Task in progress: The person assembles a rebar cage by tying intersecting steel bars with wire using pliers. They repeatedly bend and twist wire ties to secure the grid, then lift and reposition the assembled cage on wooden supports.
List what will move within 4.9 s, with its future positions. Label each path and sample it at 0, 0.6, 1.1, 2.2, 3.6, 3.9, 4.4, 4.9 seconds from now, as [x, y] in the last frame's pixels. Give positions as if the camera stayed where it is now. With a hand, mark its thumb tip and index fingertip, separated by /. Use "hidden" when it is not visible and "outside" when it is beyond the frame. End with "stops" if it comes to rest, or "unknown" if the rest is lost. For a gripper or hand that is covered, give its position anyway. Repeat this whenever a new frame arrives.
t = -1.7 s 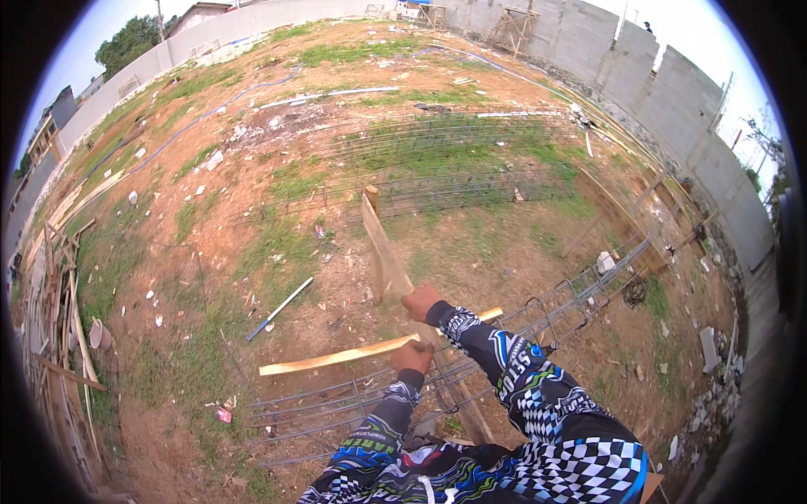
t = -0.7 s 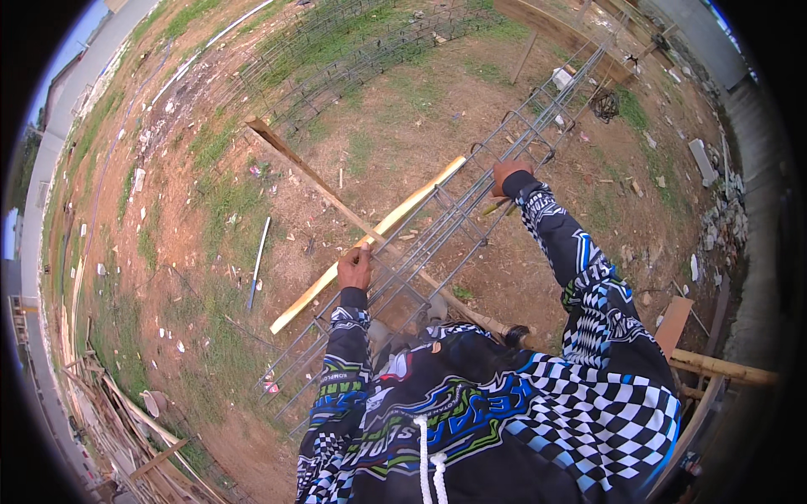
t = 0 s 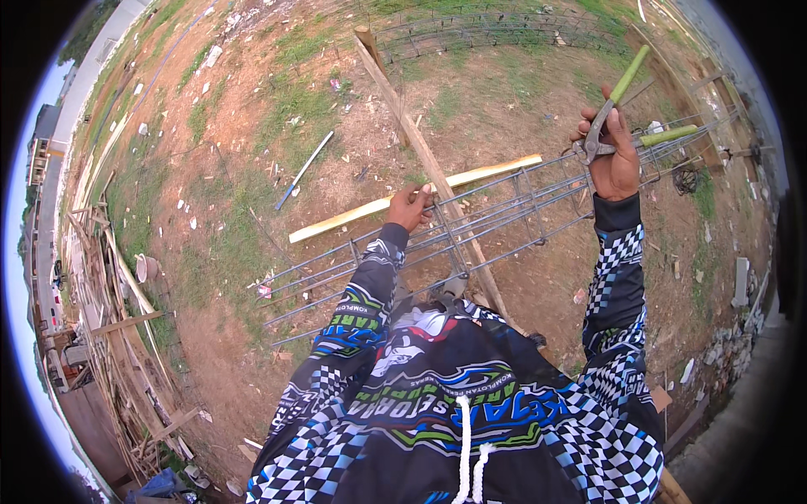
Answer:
green-handled pliers: [618, 126] [452, 158] [443, 148] [494, 197] [428, 129] [437, 132] [422, 142] [443, 148]
left hand: [427, 186]/[426, 187] [425, 184]/[424, 190] [382, 150]/[393, 151] [503, 202]/[491, 180] [459, 117]/[437, 123] [462, 121]/[443, 119] [446, 118]/[437, 123] [473, 150]/[464, 148]
right hand: [612, 116]/[601, 91] [441, 162]/[447, 146] [441, 138]/[428, 156] [438, 192]/[448, 182] [407, 163]/[417, 153] [417, 165]/[423, 158] [403, 162]/[418, 150] [418, 173]/[424, 158]

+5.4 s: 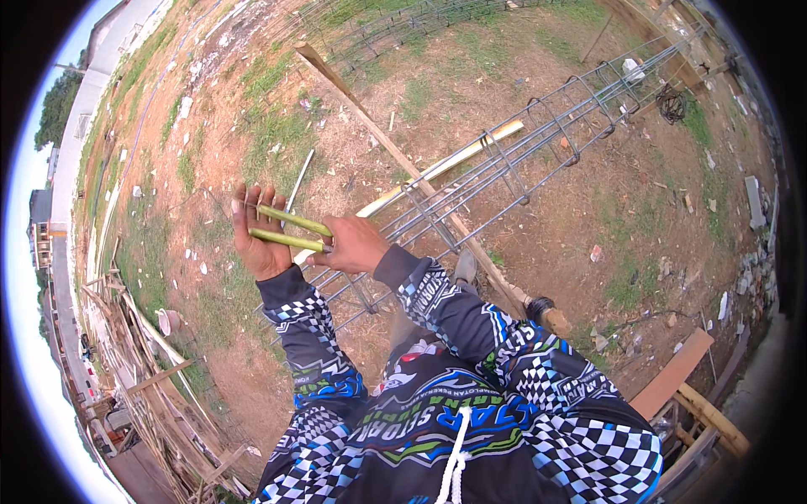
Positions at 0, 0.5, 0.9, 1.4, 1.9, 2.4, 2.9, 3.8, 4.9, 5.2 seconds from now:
green-handled pliers: [303, 234] [410, 348] [548, 390] [585, 229] [534, 112] [592, 86] [620, 69] [638, 68] stops
long steel rebar cage: [473, 189] [473, 189] [465, 191] [505, 158] [524, 140] [549, 130] [547, 132] [536, 156] stops
thin tie wire: hidden hidden hidden hidden hidden hidden hidden [514, 147] [484, 149] [485, 143]
left hand: [230, 202]/[243, 186] [310, 293]/[335, 306] [422, 256]/[415, 255] [421, 253]/[410, 248] [410, 254]/[396, 253] [413, 270]/[402, 268] [406, 283]/[393, 282] [486, 129]/[505, 160] [481, 147]/[478, 156] [482, 136]/[477, 143]
right hand: [313, 263]/[334, 241] [410, 368]/[398, 338] [543, 391]/[548, 372] [578, 238]/[576, 222] [530, 129]/[531, 121] [600, 100]/[599, 97] [623, 82]/[627, 82] [542, 136]/[532, 138] [500, 158]/[502, 155] [503, 162]/[503, 157]

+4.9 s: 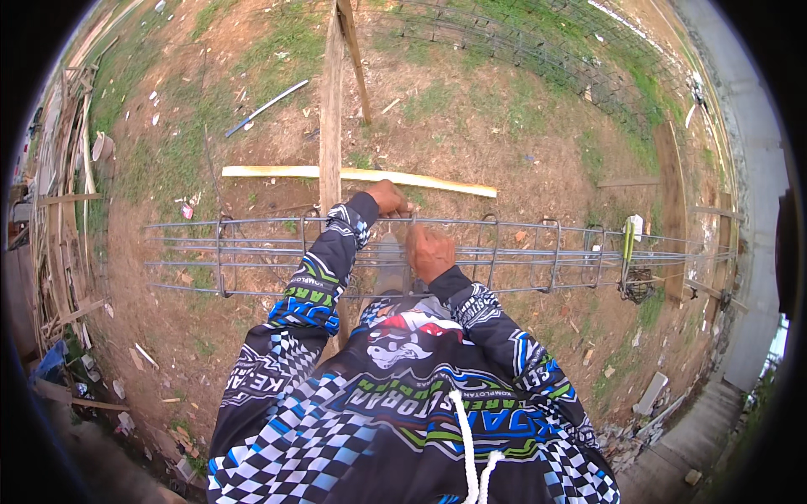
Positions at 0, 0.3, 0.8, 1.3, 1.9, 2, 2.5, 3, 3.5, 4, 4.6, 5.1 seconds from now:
thin tie wire: [409, 215] [415, 210] [410, 213] [490, 211] [422, 233] [430, 245] [418, 235] [407, 216] [416, 216] [412, 211] [410, 210] [396, 205]
left hand: [411, 209]/[404, 213] [419, 201]/[413, 201] [402, 200]/[398, 201] [485, 221]/[488, 223] [424, 246]/[416, 241] [423, 259]/[415, 253] [398, 215]/[395, 204] [402, 207]/[393, 210] [413, 206]/[409, 205] [418, 206]/[407, 203] [412, 210]/[405, 208] [395, 201]/[389, 200]
right hand: [411, 238]/[415, 237] [412, 241]/[416, 237] [418, 248]/[426, 248] [540, 148]/[522, 150] [439, 243]/[434, 234] [443, 247]/[436, 242] [426, 241]/[436, 244] [412, 226]/[416, 234] [412, 229]/[424, 230] [410, 228]/[416, 225] [415, 214]/[415, 211] [401, 230]/[404, 213]

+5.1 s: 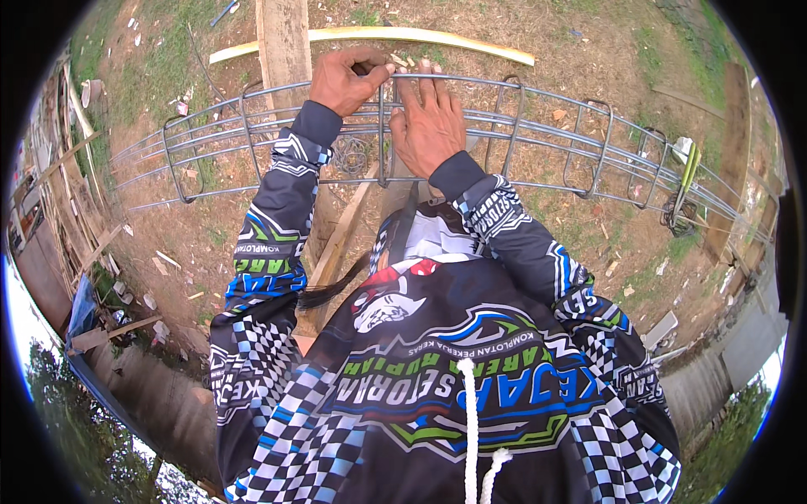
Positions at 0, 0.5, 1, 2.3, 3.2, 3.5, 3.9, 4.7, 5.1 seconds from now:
green-handled pliers: [685, 186] [685, 186] [685, 186] [683, 172] [459, 26] [466, 35] [464, 18] outside outside
thin tie wire: [392, 73] [394, 74] [410, 66] [382, 91] [408, 74] [413, 79] [417, 77] hidden hidden
left hand: [391, 68]/[383, 67] [399, 68]/[389, 65] [414, 84]/[410, 67] [387, 89]/[358, 85] [411, 115]/[411, 67] [417, 115]/[413, 66] [420, 113]/[415, 69] outside outside
right hand: [399, 108]/[405, 84] [395, 95]/[398, 94] [428, 72]/[432, 67] [666, 181]/[684, 174] [459, 17]/outside [465, 26]/outside outside [401, 6]/[417, 0] [398, 18]/[416, 0]

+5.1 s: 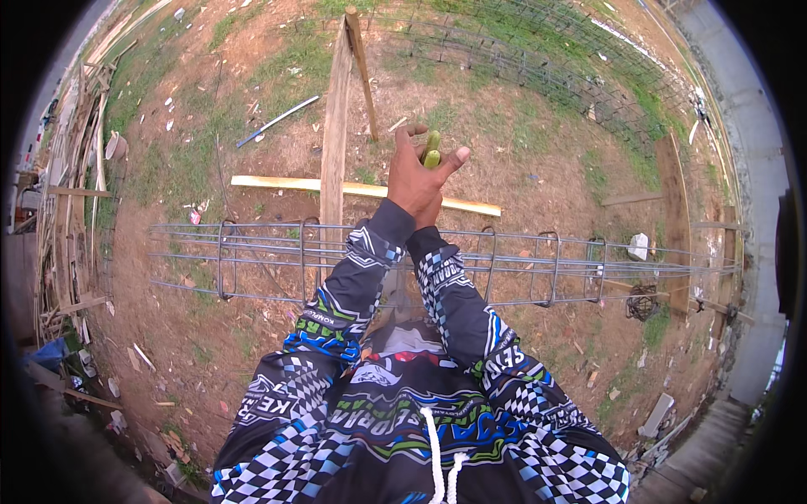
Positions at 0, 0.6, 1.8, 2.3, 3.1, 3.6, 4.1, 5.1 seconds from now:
green-handled pliers: [430, 154] [407, 249] [418, 152] [394, 215] [403, 181] [412, 187] [395, 156] [430, 168]
left hand: [466, 148]/[436, 147] [432, 212]/[424, 216] [440, 137]/[424, 143] [436, 204]/[413, 189] [367, 172]/[423, 166] [329, 123]/[359, 132] [337, 173]/[369, 176] [460, 173]/[442, 179]
right hand: [405, 179]/[415, 167] [373, 201]/[384, 184] [384, 188]/[397, 176] [394, 207]/[387, 201] [381, 204]/[385, 192] [381, 198]/[389, 195] [393, 193]/[401, 197] [394, 213]/[397, 190]

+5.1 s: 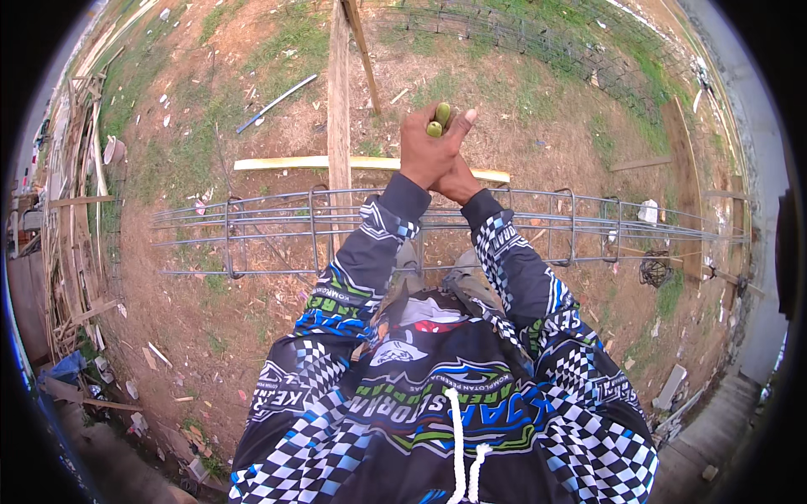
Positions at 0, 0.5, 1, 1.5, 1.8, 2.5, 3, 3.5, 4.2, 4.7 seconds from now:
green-handled pliers: [439, 123] [400, 109] [395, 114] [408, 129] [483, 178] [629, 259] [629, 256] [632, 248] [654, 235] [654, 235]
left hand: [471, 124]/[452, 132] [449, 93]/[414, 96] [438, 103]/[412, 99] [421, 93]/[419, 108] [459, 125]/[476, 142] [602, 231]/[601, 225] [625, 239]/[613, 220] [642, 204]/[633, 204] [599, 228]/[607, 220] [529, 194]/[522, 187]
right hand: [405, 173]/[406, 150] [381, 142]/[398, 130] [383, 144]/[402, 137] [387, 160]/[407, 137] [449, 195]/[447, 188] [609, 263]/[596, 256] [608, 262]/[597, 263] [622, 250]/[609, 228] [605, 219]/[587, 227] [554, 225]/[551, 228]

